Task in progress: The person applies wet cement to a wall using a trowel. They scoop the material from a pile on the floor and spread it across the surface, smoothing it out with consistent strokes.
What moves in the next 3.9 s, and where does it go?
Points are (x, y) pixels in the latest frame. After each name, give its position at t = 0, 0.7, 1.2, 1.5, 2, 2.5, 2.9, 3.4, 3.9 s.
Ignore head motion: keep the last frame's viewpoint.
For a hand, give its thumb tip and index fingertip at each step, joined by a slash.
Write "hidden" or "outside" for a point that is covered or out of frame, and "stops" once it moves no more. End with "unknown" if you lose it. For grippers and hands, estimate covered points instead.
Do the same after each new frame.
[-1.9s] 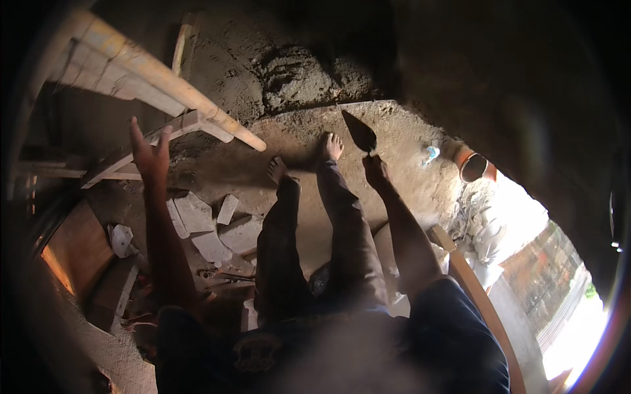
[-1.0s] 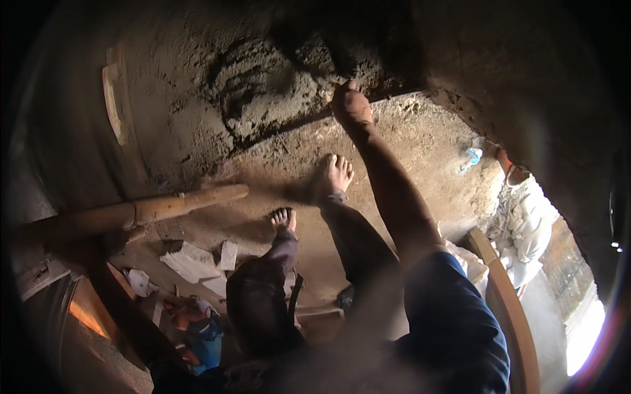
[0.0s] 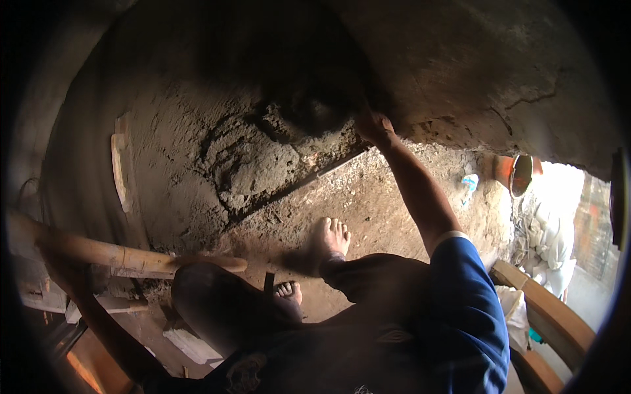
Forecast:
pointed metal trowel: (333, 108) (342, 121) hidden hidden hidden (322, 129) (331, 135) (317, 127) (306, 113)
left hand: (62, 252)/(41, 244) (61, 247)/(44, 240) (61, 249)/(43, 243) (46, 251)/(47, 242) (65, 251)/(48, 242) (62, 249)/(46, 243) (68, 252)/(48, 244) (77, 254)/(52, 247) (72, 251)/(45, 253)
right hand: (360, 112)/(363, 100) (371, 105)/(371, 115) (372, 94)/(374, 105) (365, 91)/(367, 101) (363, 105)/(369, 115) (345, 139)/(346, 141) (358, 145)/(360, 143) (345, 134)/(348, 135) (331, 115)/(333, 115)

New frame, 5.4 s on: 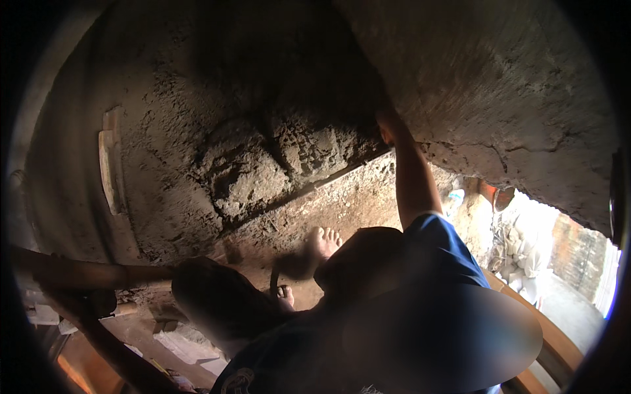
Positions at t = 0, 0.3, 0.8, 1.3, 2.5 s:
left hand: (45, 269)/(55, 272) (48, 272)/(51, 268) (50, 271)/(45, 259) (38, 279)/(48, 259) (48, 267)/(39, 257)
right hand: (376, 109)/(374, 121) (376, 102)/(372, 113) (344, 82)/(343, 88) (337, 85)/(339, 84) (338, 148)/(343, 156)

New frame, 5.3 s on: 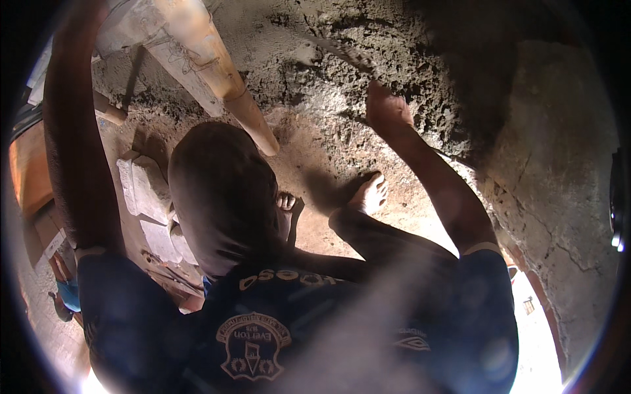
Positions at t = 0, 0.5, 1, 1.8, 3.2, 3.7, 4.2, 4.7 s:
pointed metal trowel: (350, 62) (363, 68) (343, 56) (447, 100) (341, 30) (449, 83) (474, 131) (414, 119)
right hand: (370, 102)/(375, 94) (379, 101)/(385, 100) (352, 87)/(360, 84) (428, 112)/(424, 121) (360, 66)/(362, 64) (449, 111)/(449, 113) (459, 151)/(463, 156) (421, 150)/(421, 153)

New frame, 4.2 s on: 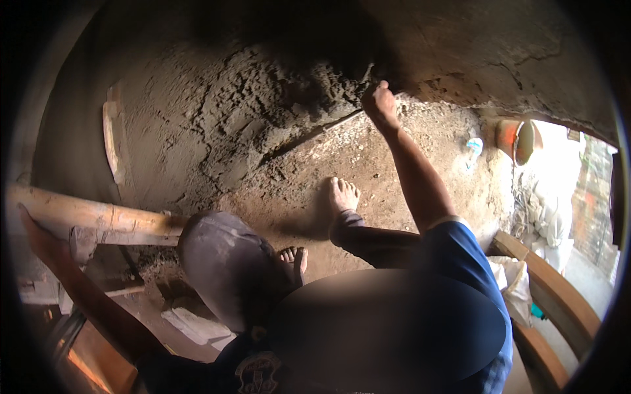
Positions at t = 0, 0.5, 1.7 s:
pointed metal trowel: (360, 67) (312, 112) (270, 68)
left hand: (27, 208)/(30, 204) (26, 214)/(36, 206) (38, 217)/(28, 210)
right hand: (366, 95)/(375, 93) (340, 127)/(345, 128) (295, 90)/(304, 86)

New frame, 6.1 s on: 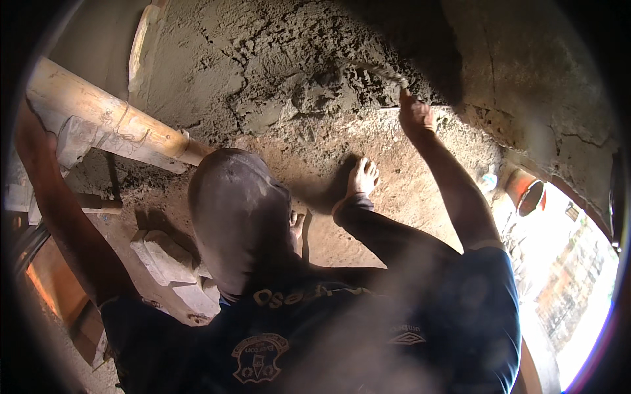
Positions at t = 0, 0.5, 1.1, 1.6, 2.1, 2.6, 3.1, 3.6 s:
pointed metal trowel: (385, 75) (313, 95) (309, 91) (378, 66) (326, 30) (338, 30) (437, 103) (419, 85)
right hand: (405, 101)/(406, 99) (349, 118)/(351, 116) (343, 109)/(347, 110) (385, 94)/(388, 96) (349, 41)/(352, 43) (375, 47)/(378, 50) (446, 107)/(444, 113) (425, 97)/(421, 108)

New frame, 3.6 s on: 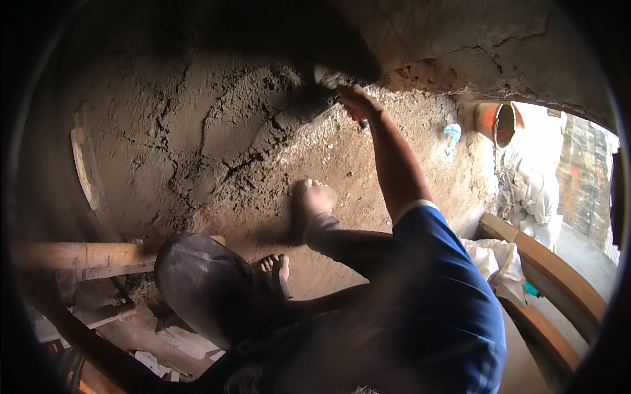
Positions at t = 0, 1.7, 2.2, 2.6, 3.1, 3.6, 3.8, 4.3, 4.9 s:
pointed metal trowel: (330, 82) (210, 198) (200, 184) (186, 115) (211, 110) (229, 81) (188, 115) (260, 61) (195, 62)
right hand: (341, 90)/(344, 102) (235, 189)/(240, 183) (226, 166)/(233, 160) (211, 113)/(217, 109) (242, 106)/(244, 103) (241, 112)/(246, 109) (214, 129)/(217, 122) (301, 59)/(304, 61) (220, 69)/(224, 67)

